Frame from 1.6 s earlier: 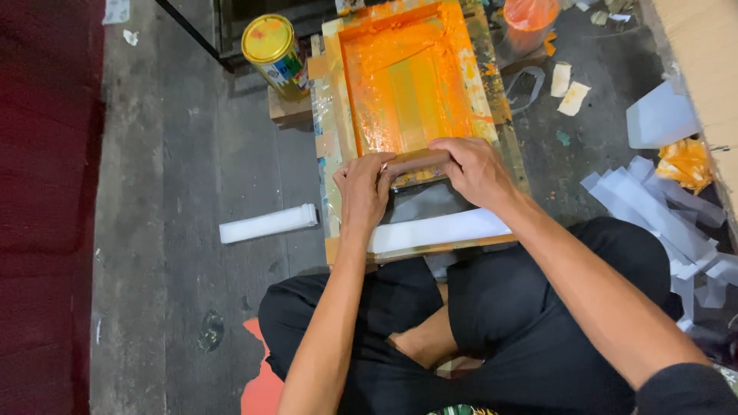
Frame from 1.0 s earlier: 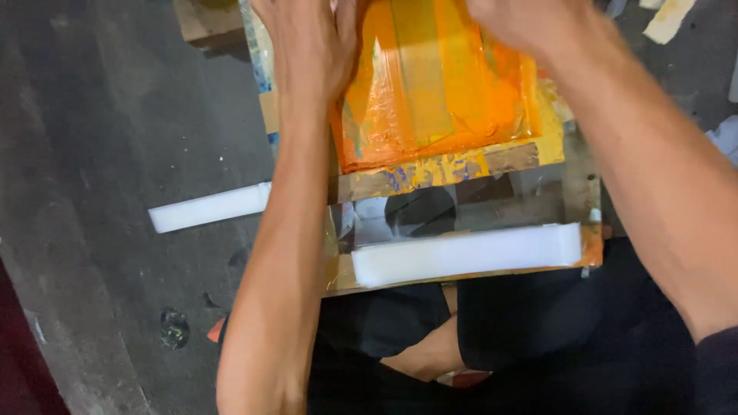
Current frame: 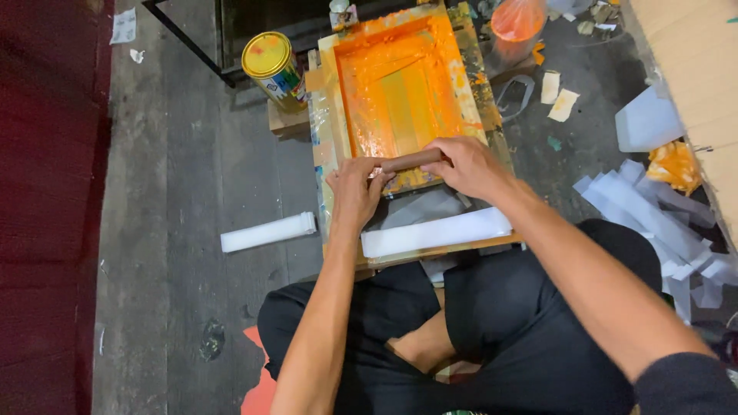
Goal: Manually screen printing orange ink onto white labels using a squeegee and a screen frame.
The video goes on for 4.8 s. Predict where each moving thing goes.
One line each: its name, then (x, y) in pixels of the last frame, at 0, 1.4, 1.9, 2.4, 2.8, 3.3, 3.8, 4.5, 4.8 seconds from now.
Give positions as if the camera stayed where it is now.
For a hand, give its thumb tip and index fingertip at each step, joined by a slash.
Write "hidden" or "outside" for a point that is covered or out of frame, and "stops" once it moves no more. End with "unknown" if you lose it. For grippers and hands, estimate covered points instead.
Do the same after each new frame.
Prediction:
wooden squeegee: (412, 160) (395, 100) (400, 120) (408, 157) (406, 162) (472, 112) stops
wooden screen frame with orange ink: (400, 98) (400, 98) (400, 98) (400, 98) (400, 98) (400, 98) (396, 107) (398, 57) (406, 64)
translucent white label strip: hidden hidden hidden hidden hidden hidden hidden (414, 156) (386, 201)
left hand: (385, 178)/(390, 166) (364, 107)/(369, 92) (362, 123)/(371, 106) (384, 171)/(385, 166) (388, 173)/(386, 173) (400, 193)/(352, 144) (378, 206)/(335, 165) (340, 115)/(276, 86) (353, 124)/(294, 93)
right hand: (427, 168)/(430, 164) (423, 102)/(426, 93) (415, 109)/(408, 101) (423, 162)/(421, 144) (419, 167)/(421, 148) (459, 133)/(485, 130) (462, 139)/(493, 133) (426, 204)/(438, 205) (440, 207)/(422, 189)

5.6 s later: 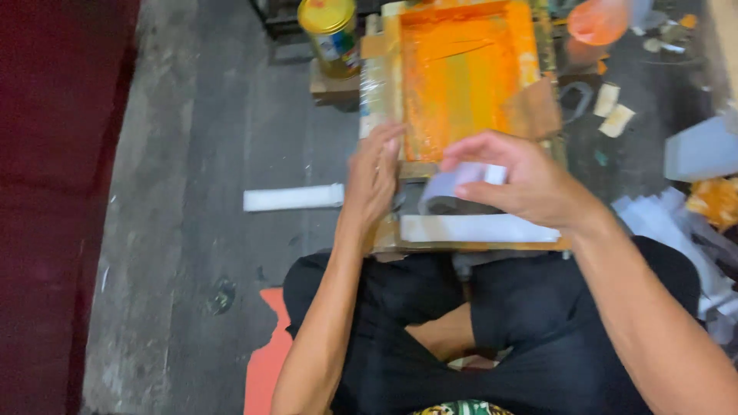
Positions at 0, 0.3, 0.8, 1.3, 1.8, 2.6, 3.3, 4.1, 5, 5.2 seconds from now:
wooden screen frame with orange ink: (464, 86) (445, 93) stops
translucent white label strip: (454, 181) (324, 181) (271, 180) (276, 182) (286, 185) (291, 181) (287, 204) stops
translucent white label strip: hidden hidden hidden hidden hidden hidden (442, 218) (481, 211) (491, 208) (477, 210)
left hand: (396, 146)/(402, 130) (326, 183)/(312, 201) (244, 174)/(234, 197) (277, 203)/(262, 171) (277, 207)/(277, 189) (286, 197)/(285, 177) (428, 229)/(423, 203) (416, 215)/(414, 214) (383, 192)/(362, 161) (377, 182)/(371, 156)
right hand: (457, 195)/(448, 150) (366, 180)/(348, 132) (321, 175)/(321, 170) (322, 200)/(318, 173) (331, 202)/(330, 183) (323, 176)/(318, 161) (459, 210)/(457, 206) (516, 213)/(512, 212) (566, 213)/(545, 206) (556, 212)/(530, 204)

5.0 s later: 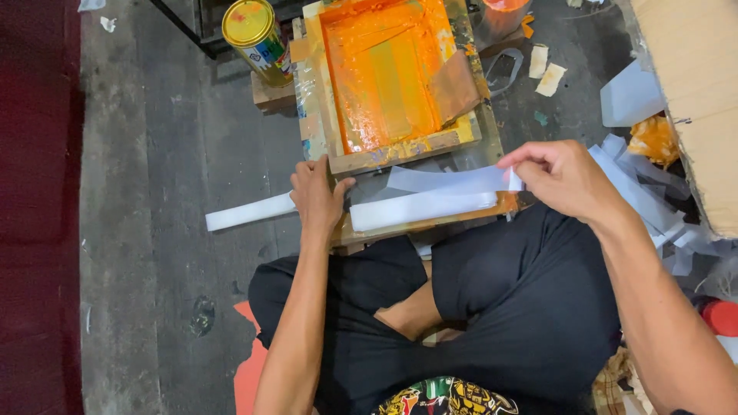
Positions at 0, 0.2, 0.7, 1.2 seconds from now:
wooden screen frame with orange ink: (390, 78) (392, 74) (389, 14) (401, 20)
translucent white label strip: (452, 180) (440, 183) (404, 115) (399, 116)
left hand: (350, 181)/(323, 154) (341, 173)/(330, 148) (308, 78)/(290, 69) (317, 86)/(294, 74)
right hand: (522, 172)/(502, 169) (513, 173)/(488, 169) (447, 164)/(438, 149) (411, 156)/(407, 149)

